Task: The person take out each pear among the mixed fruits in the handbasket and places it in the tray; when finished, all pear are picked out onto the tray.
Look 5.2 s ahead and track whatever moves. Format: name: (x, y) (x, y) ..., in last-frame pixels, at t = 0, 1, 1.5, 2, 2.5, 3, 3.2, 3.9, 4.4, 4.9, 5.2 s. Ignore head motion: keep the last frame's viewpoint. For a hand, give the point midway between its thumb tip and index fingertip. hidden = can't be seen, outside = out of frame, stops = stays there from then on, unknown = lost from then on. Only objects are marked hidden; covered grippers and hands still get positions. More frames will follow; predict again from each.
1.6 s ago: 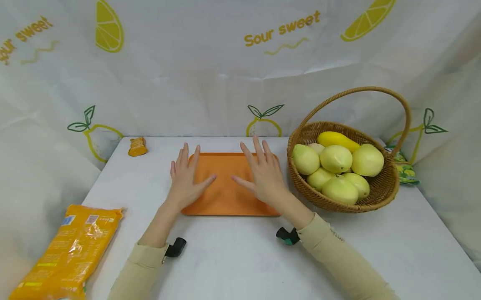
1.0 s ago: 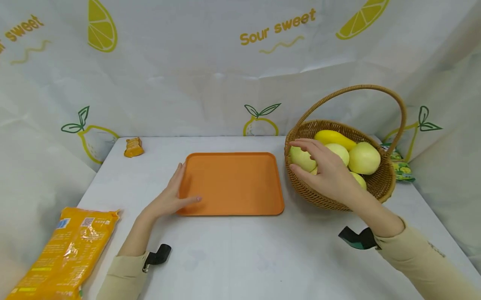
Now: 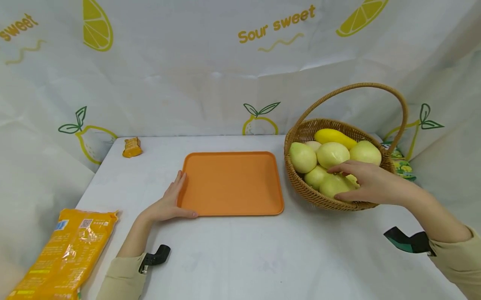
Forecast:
pale yellow-green pear: (337, 187) (336, 187) (332, 182) (323, 169) (307, 160) (276, 163) (264, 165) (233, 171) (221, 168) (213, 165) (207, 163)
right hand: (338, 185) (338, 189) (333, 182) (328, 166) (313, 155) (281, 157) (268, 159) (236, 166) (224, 165) (216, 161) (211, 159)

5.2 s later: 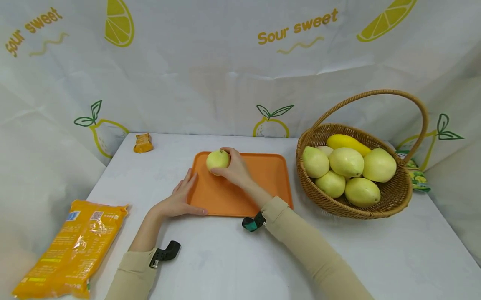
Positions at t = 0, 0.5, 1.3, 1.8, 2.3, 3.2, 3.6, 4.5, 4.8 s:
right hand: (222, 158) (216, 157) (216, 161) (219, 163) (221, 164) (242, 176) (249, 184) (272, 196) (287, 189)

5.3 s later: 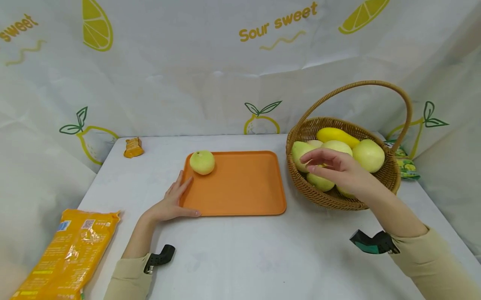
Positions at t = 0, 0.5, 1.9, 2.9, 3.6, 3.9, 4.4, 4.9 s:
pale yellow-green pear: (336, 154) (336, 154) (334, 155) (327, 161) (297, 161) (278, 168) (257, 172) (242, 169)
right hand: (312, 165) (332, 152) (336, 161) (326, 160) (304, 151) (285, 159) (261, 168) (246, 164)

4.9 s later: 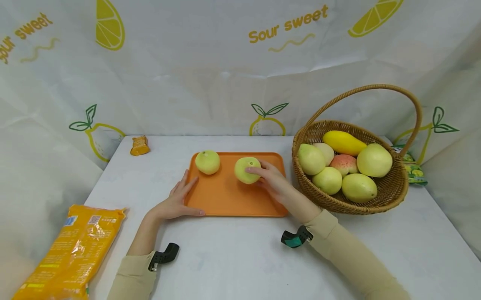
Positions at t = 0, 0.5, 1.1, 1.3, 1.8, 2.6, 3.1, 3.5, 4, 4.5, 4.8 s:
pale yellow-green pear: (248, 170) (242, 164) (238, 163) stops
right hand: (252, 165) (247, 158) (244, 156) (243, 156) (244, 161) (259, 167) (271, 172) (296, 165) (315, 159) (317, 154) (312, 155)

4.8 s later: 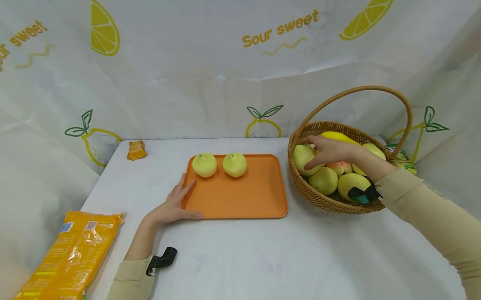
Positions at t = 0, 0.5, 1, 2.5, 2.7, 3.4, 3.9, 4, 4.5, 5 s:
pale yellow-green pear: (307, 159) (305, 158) (308, 155) (320, 160) (317, 161) (290, 170) (273, 174) (270, 175) (263, 176) (260, 172)
right hand: (308, 155) (305, 158) (309, 156) (323, 156) (321, 157) (292, 167) (274, 172) (272, 174) (266, 174) (264, 170)

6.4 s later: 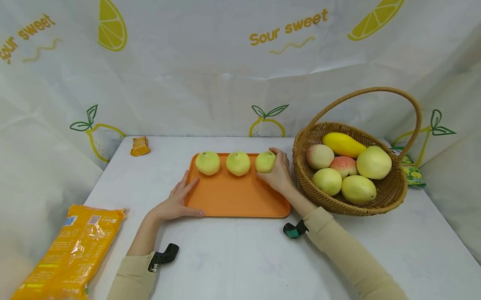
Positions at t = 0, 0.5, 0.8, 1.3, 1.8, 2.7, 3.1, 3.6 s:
right hand: (269, 161) (271, 161) (272, 159) (266, 165) (268, 175) (305, 163) (319, 163) (333, 160)

